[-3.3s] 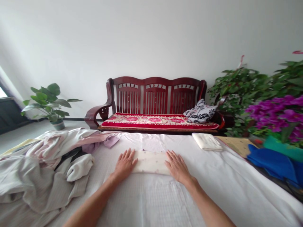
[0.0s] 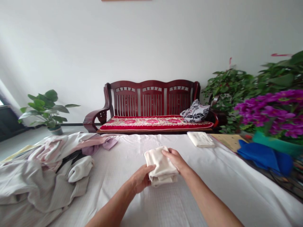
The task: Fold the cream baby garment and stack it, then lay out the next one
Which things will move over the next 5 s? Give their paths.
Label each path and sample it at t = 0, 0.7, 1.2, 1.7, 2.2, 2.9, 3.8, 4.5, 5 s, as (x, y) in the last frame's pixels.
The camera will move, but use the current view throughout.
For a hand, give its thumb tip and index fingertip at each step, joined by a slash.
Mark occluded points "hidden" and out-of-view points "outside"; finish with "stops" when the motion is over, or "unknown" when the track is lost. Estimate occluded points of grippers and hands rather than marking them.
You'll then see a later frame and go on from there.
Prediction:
cream patterned baby garment: (161, 166) (156, 164) (160, 159) (161, 154) (163, 157) (169, 154) (202, 135) (202, 135) (200, 136)
left hand: (156, 164)/(159, 165) (154, 163)/(156, 166) (157, 161)/(157, 160) (158, 164)/(156, 155) (161, 170)/(160, 162) (164, 168)/(160, 161) (160, 172)/(159, 173) (159, 173)/(159, 175) (158, 175)/(160, 176)
right hand: (162, 150)/(162, 152) (161, 174)/(151, 163) (168, 167)/(158, 159) (176, 164)/(173, 153) (169, 163)/(170, 152) (174, 157)/(172, 154) (209, 132)/(209, 133) (209, 130)/(209, 129) unknown

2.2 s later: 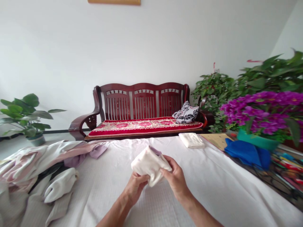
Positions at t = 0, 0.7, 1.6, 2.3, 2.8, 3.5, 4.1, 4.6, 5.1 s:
cream patterned baby garment: (151, 165) (158, 160) (192, 136) (192, 137) (191, 138) (189, 139) stops
white baby shirt with pink sleeves: (57, 151) (57, 151) (57, 151) (57, 151) (57, 151) (57, 151) (57, 151) (59, 152) (71, 140)
left hand: (152, 176)/(152, 168) (155, 175)/(152, 166) (152, 178)/(151, 179) (151, 179)/(151, 181) (150, 181)/(152, 182) (149, 182)/(153, 176) (90, 180)/(92, 170) (38, 168)/(21, 169) (65, 132)/(66, 133)
right hand: (160, 168)/(161, 156) (165, 161)/(164, 158) (199, 132)/(198, 133) (198, 130)/(198, 129) unknown

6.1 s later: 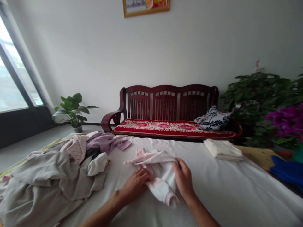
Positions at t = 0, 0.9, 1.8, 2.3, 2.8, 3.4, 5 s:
white baby shirt with pink sleeves: (157, 173) (165, 177) (166, 180) (155, 169) (152, 155) (154, 171) (158, 180)
left hand: (146, 184)/(153, 180) (137, 171)/(140, 170) (150, 190)/(152, 190) (132, 163)/(133, 168) (127, 148)/(127, 151) (123, 132)/(122, 134) (124, 160)/(125, 153)
right hand: (173, 161)/(171, 160) (196, 170)/(195, 165) (192, 167)/(190, 170) (180, 185)/(179, 166) (186, 153)/(184, 154) (222, 137)/(222, 142) unknown

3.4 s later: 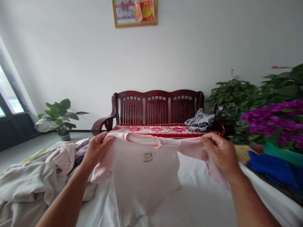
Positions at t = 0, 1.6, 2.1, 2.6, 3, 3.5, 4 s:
white baby shirt with pink sleeves: (146, 173) (151, 183) (152, 183) (152, 182) (150, 173) (154, 181) (154, 181)
left hand: (114, 137)/(114, 139) (116, 166)/(117, 159) (116, 161)/(116, 160) unknown

